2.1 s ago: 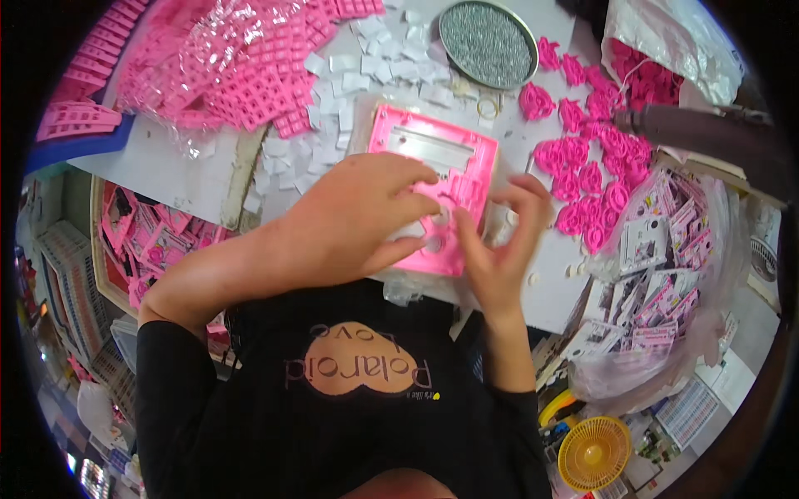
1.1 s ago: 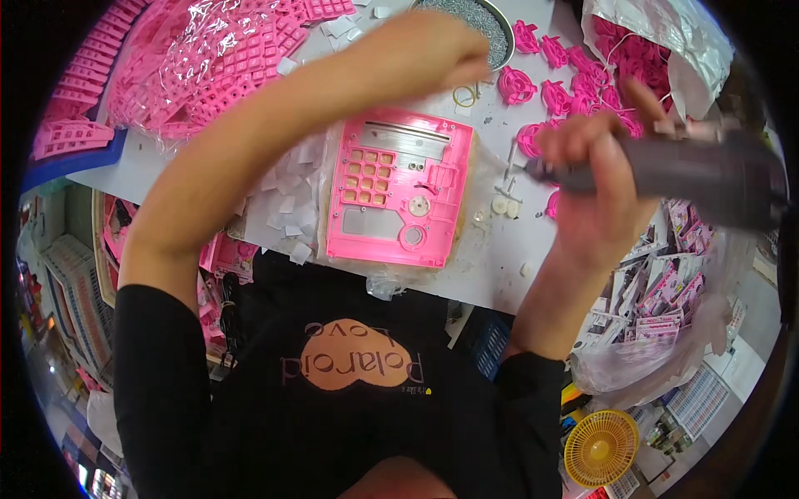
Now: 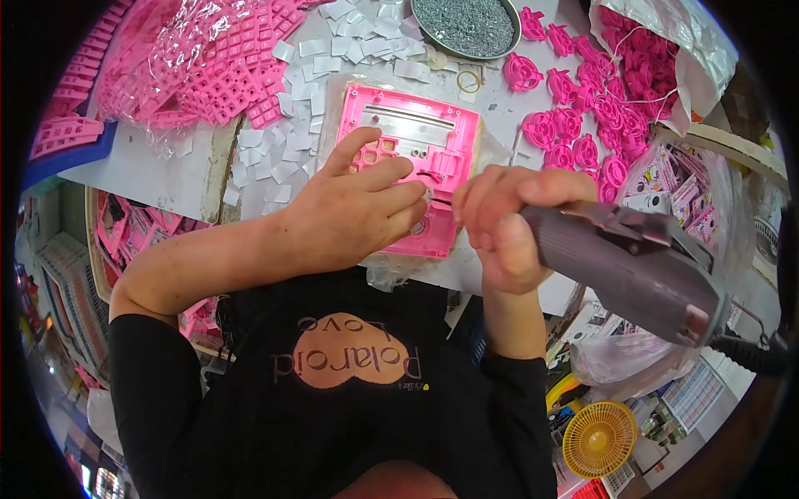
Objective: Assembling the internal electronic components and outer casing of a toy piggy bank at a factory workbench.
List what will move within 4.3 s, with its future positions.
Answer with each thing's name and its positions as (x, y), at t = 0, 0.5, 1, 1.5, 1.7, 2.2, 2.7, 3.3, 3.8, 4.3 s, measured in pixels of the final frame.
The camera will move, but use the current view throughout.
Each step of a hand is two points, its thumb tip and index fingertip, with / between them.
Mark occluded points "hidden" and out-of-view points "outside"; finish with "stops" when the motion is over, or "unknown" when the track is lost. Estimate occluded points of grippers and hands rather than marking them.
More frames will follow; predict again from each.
gray electric screwdriver: (605, 258) (560, 219) (680, 180) hidden hidden hidden hidden hidden hidden hidden
pink keypad button piece: hidden hidden (223, 106) (361, 221) (396, 222) (365, 166) hidden hidden hidden (370, 166)
left hand: (402, 224)/(412, 205) (399, 230)/(405, 217) (236, 104)/(231, 84) (327, 183)/(363, 184) (290, 171)/(310, 149) (268, 163)/(281, 140) outside unknown
right hand: (493, 220)/(531, 178) (437, 205)/(461, 165) (638, 150)/(673, 119) (378, 207)/(358, 172) (395, 236)/(390, 205) (380, 180)/(385, 119) (351, 261)/(365, 158) (346, 262)/(352, 164) (348, 255)/(348, 160) (412, 45)/(392, 22)

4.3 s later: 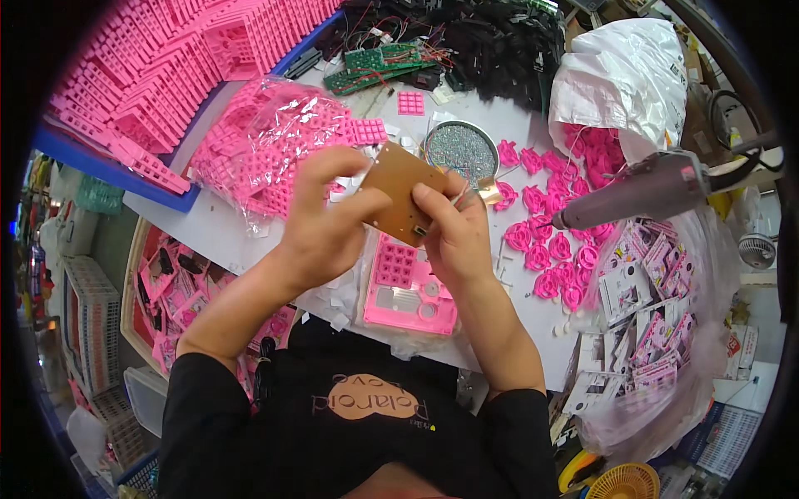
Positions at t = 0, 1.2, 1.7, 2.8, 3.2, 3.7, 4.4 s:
brown-backed circuit board with wires: (403, 193) (355, 229) (341, 224) (396, 321) (404, 271) (402, 265) (399, 266)
left hand: (357, 208)/(367, 188) (342, 232)/(367, 209) (330, 229)/(356, 216) (388, 362)/(407, 331) (361, 358)/(376, 310) (381, 324)/(389, 286) (464, 160)/(463, 154)
right hand: (421, 189)/(411, 173) (463, 219)/(444, 223) (438, 295)/(449, 275) (410, 330)/(401, 288) (408, 262)/(403, 240) (416, 249)/(423, 206) (395, 310)/(401, 276)

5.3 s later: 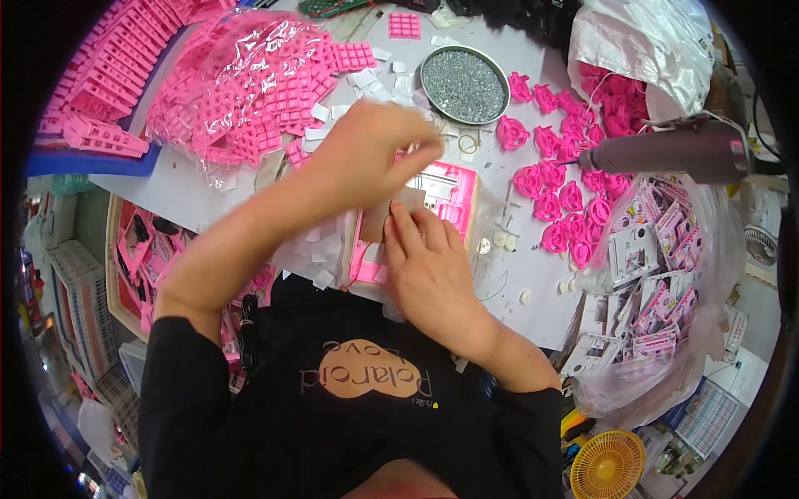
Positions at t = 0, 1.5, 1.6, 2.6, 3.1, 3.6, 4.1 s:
gray electric screwdriver: (668, 152) (561, 214) (555, 213) (572, 253) (542, 248) (499, 278) (549, 256)
left hand: (433, 155)/(432, 143) (379, 243)/(386, 233) (378, 246)/(386, 235) (408, 237)/(409, 229) (463, 79)/(458, 79) (398, 176)/(402, 169) (375, 244)/(372, 237)
right hand: (397, 269)/(396, 223) (459, 199)/(478, 166) (451, 189)/(471, 161) (487, 266)/(496, 205) (434, 252)/(449, 209) (370, 260)/(388, 235) (413, 265)/(424, 215)

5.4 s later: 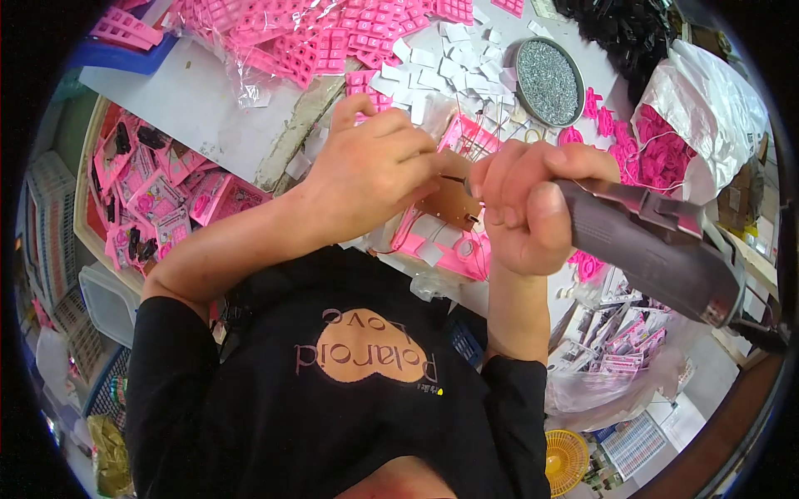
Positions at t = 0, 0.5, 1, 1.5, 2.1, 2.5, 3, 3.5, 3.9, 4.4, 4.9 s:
gray electric screwdriver: (618, 240) (625, 256) (605, 216) (653, 184) (730, 224) stops
small white adhesive pad: (431, 253) (431, 253) (431, 253) (430, 246) (430, 238) (435, 244) (435, 238) (435, 229) (442, 228) hidden hidden
left hand: (425, 181)/(441, 164) (434, 203)/(436, 151) (414, 230)/(411, 202) (425, 251)/(428, 235) (423, 221)/(427, 222) (422, 237)/(423, 226) (413, 232)/(415, 219) (424, 232)/(419, 228) (430, 231)/(430, 221) (428, 220)/(441, 199) (416, 228)/(438, 214)
right hand: (544, 194)/(559, 145) (559, 207)/(577, 163) (477, 147)/(507, 137) (519, 166)/(572, 98) (438, 232)/(446, 202) (441, 236)/(453, 208) (441, 231)/(455, 208) (453, 225)/(462, 217) (443, 243)/(450, 232) (433, 246)/(437, 230) (432, 250)/(428, 227)

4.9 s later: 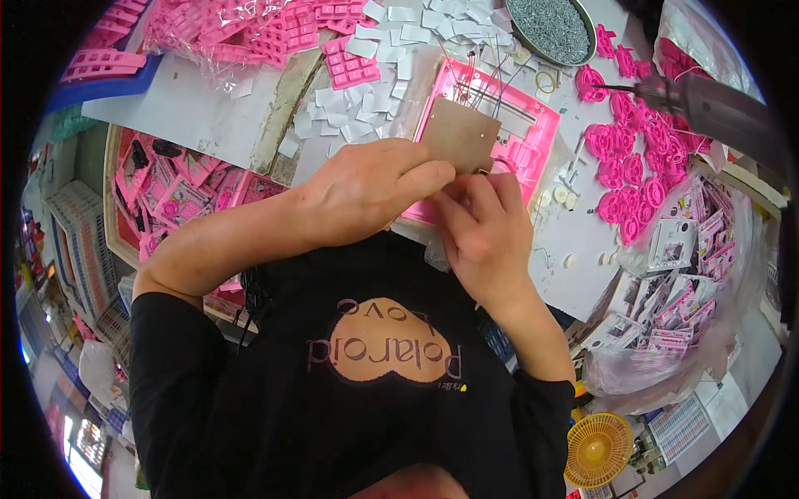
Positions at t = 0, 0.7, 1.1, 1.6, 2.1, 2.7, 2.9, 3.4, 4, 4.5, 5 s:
left hand: (423, 192)/(443, 171) (386, 236)/(384, 201) (391, 151)/(415, 133) (445, 215)/(463, 207) (464, 227)/(487, 218) (453, 238)/(461, 229) (451, 238)/(470, 229) (443, 253)/(486, 241) (455, 104)/(449, 85) (438, 109)/(450, 100) (425, 126)/(439, 127)
right hand: (446, 215)/(438, 189) (452, 222)/(444, 186) (431, 220)/(422, 184) (473, 228)/(487, 210) (490, 248)/(498, 234) (486, 237)/(495, 228) (485, 240)/(491, 227) (493, 259)/(492, 237) (497, 104)/(500, 106) (492, 108)/(495, 106) (446, 55)/(457, 52)

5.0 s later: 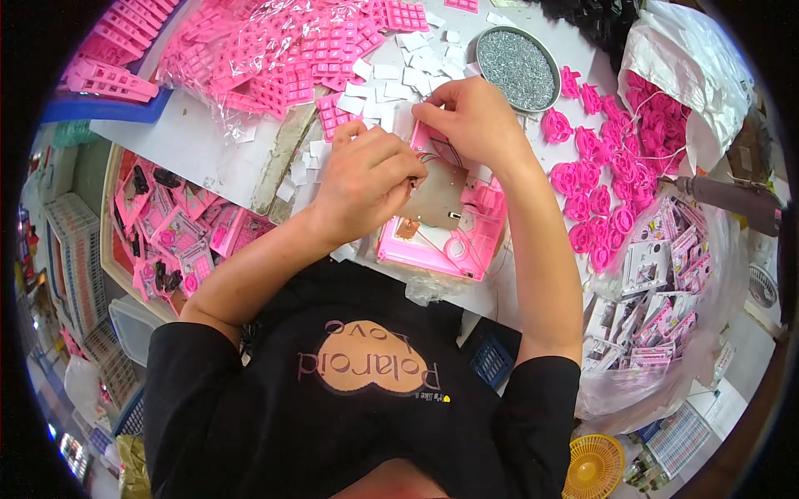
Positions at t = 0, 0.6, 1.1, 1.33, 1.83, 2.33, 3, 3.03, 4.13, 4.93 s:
left hand: (404, 176)/(415, 178) (463, 119)/(461, 110) (423, 126)/(446, 96) (405, 141)/(410, 126) (433, 164)/(435, 157) (437, 183)/(443, 173) (428, 173)/(438, 162) (428, 171)/(436, 160) (452, 154)/(450, 147) (451, 185)/(451, 181)
right hand: (424, 110)/(434, 106) (417, 234)/(413, 216) (481, 199)/(471, 177) (481, 119)/(477, 107) (445, 126)/(439, 110) (446, 125)/(443, 100) (479, 117)/(480, 117) (481, 120)/(483, 120) (480, 196)/(489, 189) (465, 217)/(474, 215)

